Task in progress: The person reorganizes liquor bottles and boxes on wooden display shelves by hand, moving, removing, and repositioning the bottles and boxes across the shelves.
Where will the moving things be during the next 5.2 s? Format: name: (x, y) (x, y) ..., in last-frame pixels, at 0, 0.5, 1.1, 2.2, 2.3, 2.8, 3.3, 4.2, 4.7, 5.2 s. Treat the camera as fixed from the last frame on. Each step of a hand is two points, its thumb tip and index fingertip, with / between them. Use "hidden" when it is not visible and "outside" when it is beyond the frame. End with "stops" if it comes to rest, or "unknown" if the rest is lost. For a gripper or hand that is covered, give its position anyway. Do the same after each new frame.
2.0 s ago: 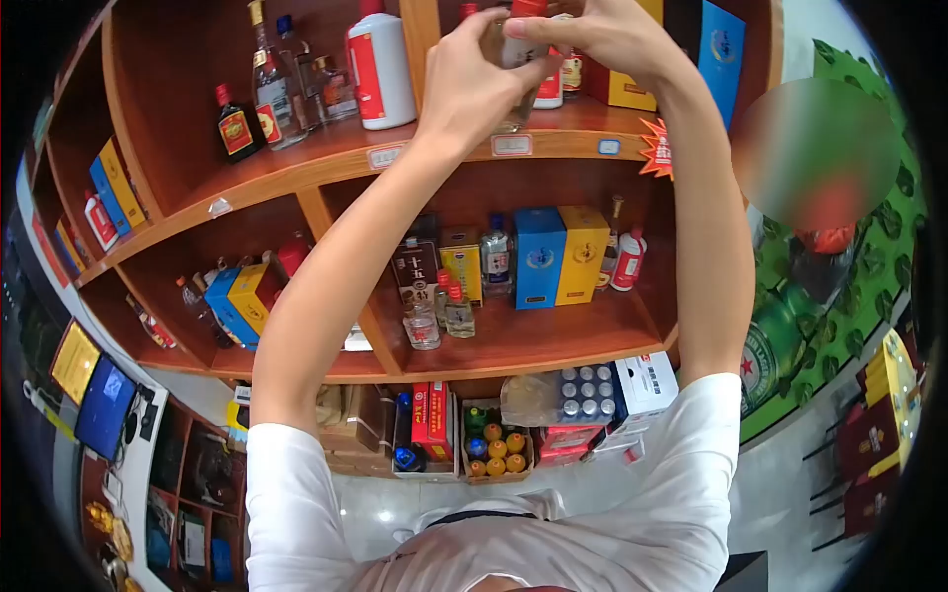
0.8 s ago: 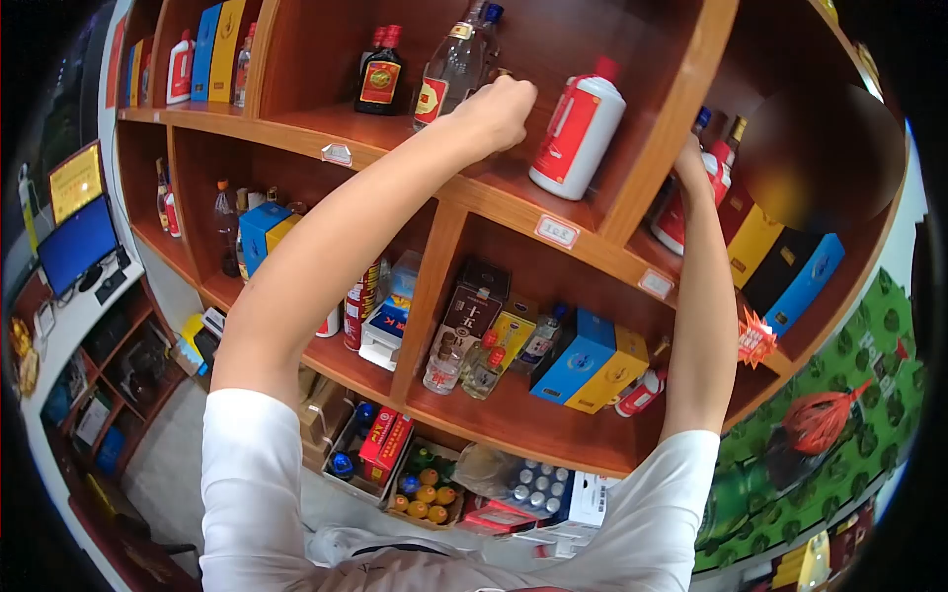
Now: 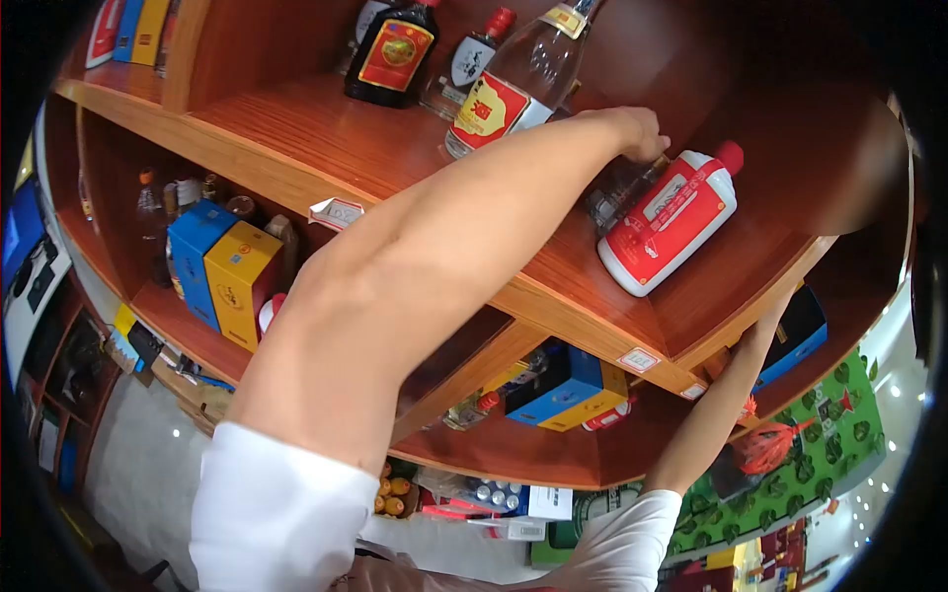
flat clear gold-capped bottle with red character: (619, 189) (633, 200) (616, 197) (603, 180) (594, 182) (577, 181) (594, 150) (615, 125) (623, 133) (771, 223)
left hand: (663, 143)/(643, 137) (654, 165)/(649, 161) (660, 174)/(653, 163) (647, 150)/(628, 128) (642, 156)/(620, 142) (635, 140)/(630, 110) (641, 103)/(655, 91) (670, 73)/(684, 72) (703, 84)/(658, 77) (666, 16)/(647, 40)
right hand: (755, 236)/(754, 225) (764, 234)/(764, 226) (769, 243)/(768, 235) (766, 248)/(763, 243) (766, 251)/(762, 245) (764, 239)/(758, 240) (829, 268)/(831, 264) (597, 143)/(705, 102) (609, 147)/(717, 117) (728, 263)/(811, 200)

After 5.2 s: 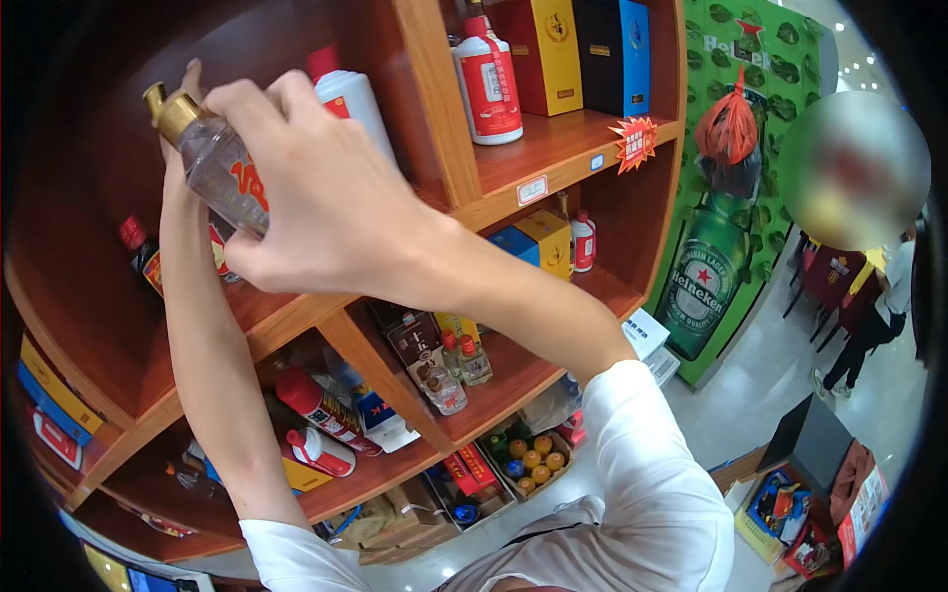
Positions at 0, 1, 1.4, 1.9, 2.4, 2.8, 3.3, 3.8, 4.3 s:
flat clear gold-capped bottle with red character: (230, 170) (462, 112) (455, 120) (466, 112) (428, 124) hidden hidden hidden hidden
flat clear gold-capped bottle with red character: hidden (284, 198) (289, 194) (255, 181) (546, 112) (549, 106) (478, 93) (453, 101) (459, 124)
left hand: (199, 75)/(220, 88) (270, 106)/(280, 124) (304, 164)/(245, 137) (307, 182)/(211, 140) (594, 154)/(528, 13) (584, 135)/(532, 36) (513, 126)/(489, 53) (487, 140)/(462, 76) (539, 154)/(510, 172)
right hand: (253, 213)/(235, 103) (452, 117)/(465, 69) (448, 128)/(461, 79) (481, 128)/(485, 85) (442, 129)/(438, 92) (485, 63)/(476, 51) (488, 63)/(464, 67) (454, 83)/(429, 75) (453, 95)/(438, 77)

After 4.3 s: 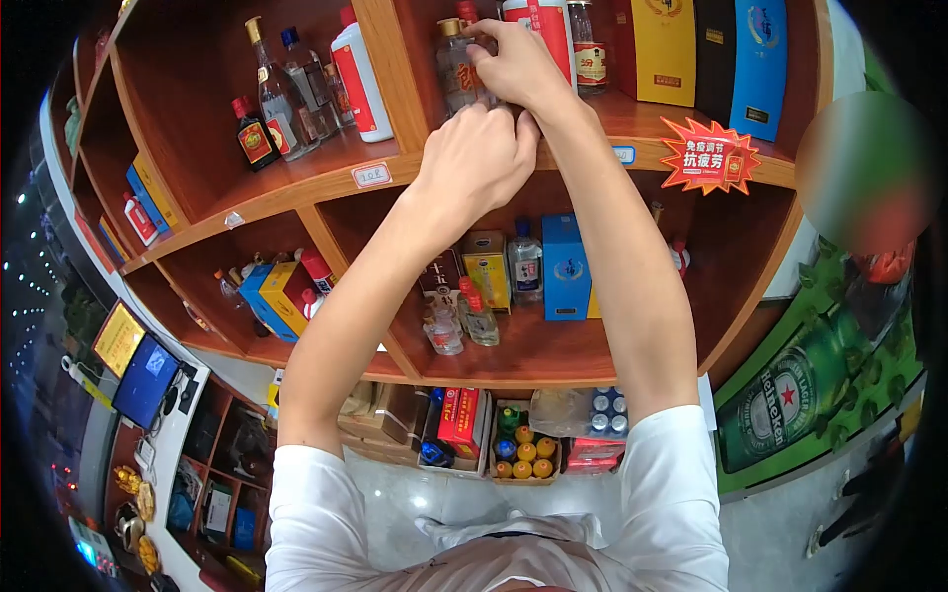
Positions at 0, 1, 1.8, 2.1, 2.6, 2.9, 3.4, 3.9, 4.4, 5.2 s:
flat clear gold-capped bottle with red character: hidden hidden hidden (391, 93) (371, 83) (325, 81) (222, 259) (366, 526) (290, 511) (245, 533)
left hand: (523, 120)/(501, 135) (300, 103)/(298, 65) (379, 78)/(402, 36) (384, 86)/(394, 71) (382, 64)/(383, 65) (328, 46)/(328, 41) (246, 278)/(238, 220) (375, 534)/(381, 518) (302, 518)/(308, 506) (255, 536)/(255, 530)
right hand: (471, 47)/(470, 29) (488, 35)/(487, 26) (515, 24)/(514, 26) (518, 25)/(516, 21) (496, 47)/(500, 38) (491, 44)/(491, 41) (428, 114)/(418, 110) (478, 494)/(478, 498) (268, 488)/(281, 487) (227, 520)/(239, 519)

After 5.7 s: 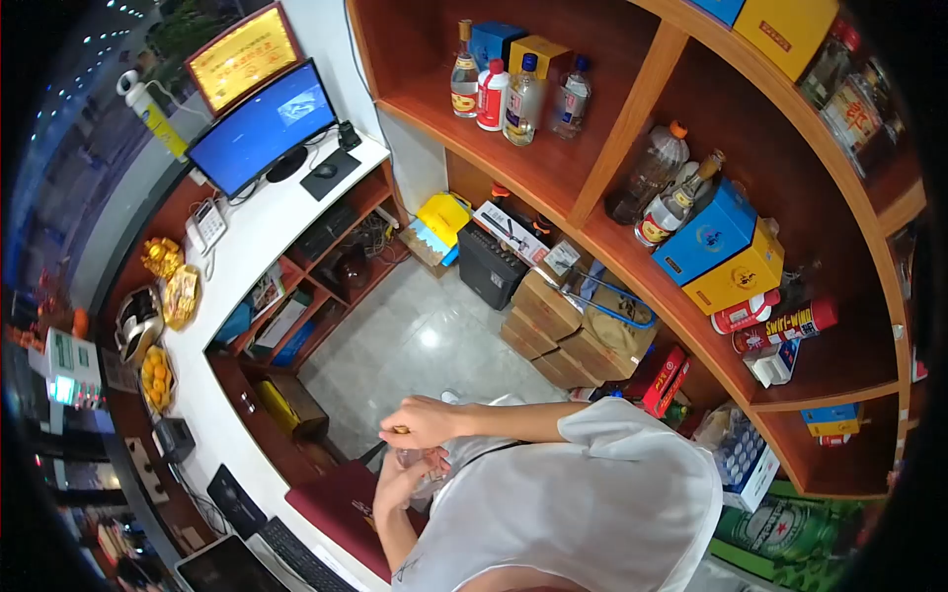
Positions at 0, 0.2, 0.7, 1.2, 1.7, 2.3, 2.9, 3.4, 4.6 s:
flat clear gold-capped bottle with red character: (419, 456) (405, 403) (398, 293) (357, 215) (387, 192) (428, 74) (454, 72) (456, 78) hidden
left hand: (435, 462)/(438, 450) (416, 413)/(425, 399) (403, 309)/(406, 305) (347, 223)/(356, 229) (371, 196)/(383, 202) (437, 75)/(438, 74) (458, 81)/(459, 62) (455, 86)/(460, 60) (425, 85)/(426, 67)
right hand: (384, 438)/(408, 435) (379, 370)/(398, 375) (404, 264)/(412, 279) (367, 195)/(371, 210) (407, 178)/(403, 194) (493, 136)/(493, 143) stops

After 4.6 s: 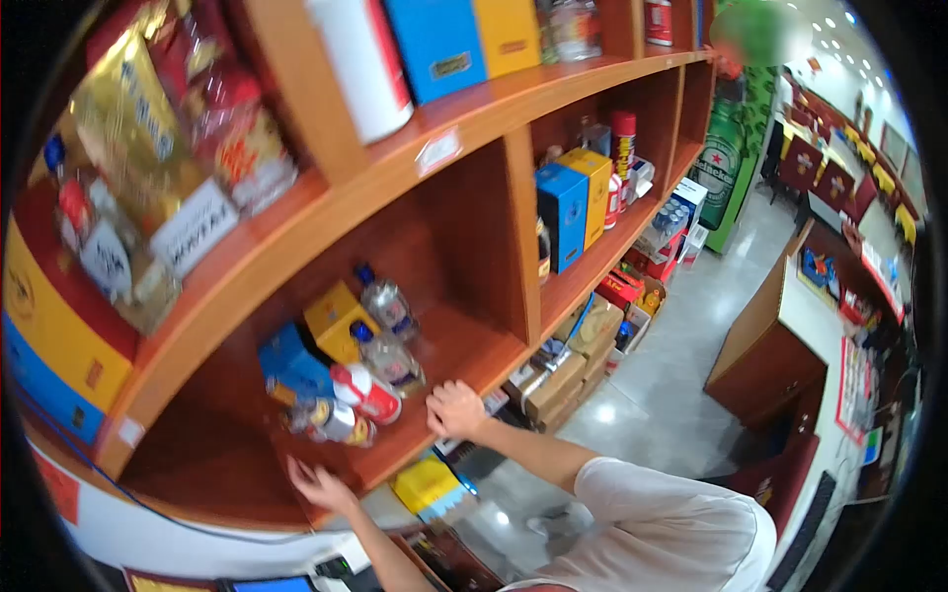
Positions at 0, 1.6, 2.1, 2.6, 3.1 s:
left hand: (315, 468)/(290, 459) (647, 455)/(641, 457) (712, 356)/(713, 358) (712, 424)/(717, 425) (720, 393)/(722, 395)
right hand: (431, 413)/(439, 409) (775, 342)/(770, 349) (763, 326)/(760, 331) (740, 300)/(738, 305) (734, 303)/(733, 305)

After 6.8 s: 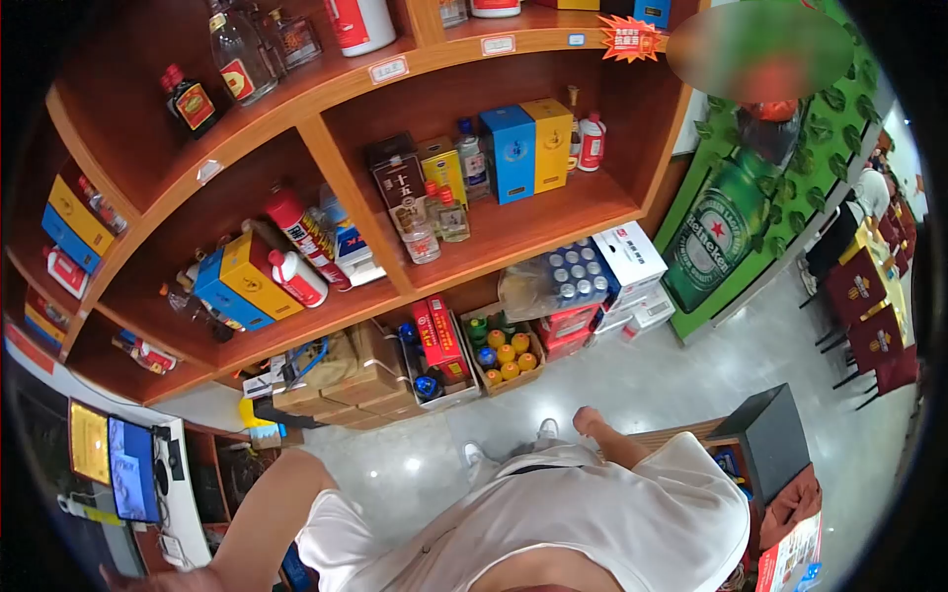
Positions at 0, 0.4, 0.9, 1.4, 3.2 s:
right hand: (579, 423)/(579, 431) (578, 437)/(580, 439) (585, 447)/(590, 447) (533, 176)/(528, 168) outside

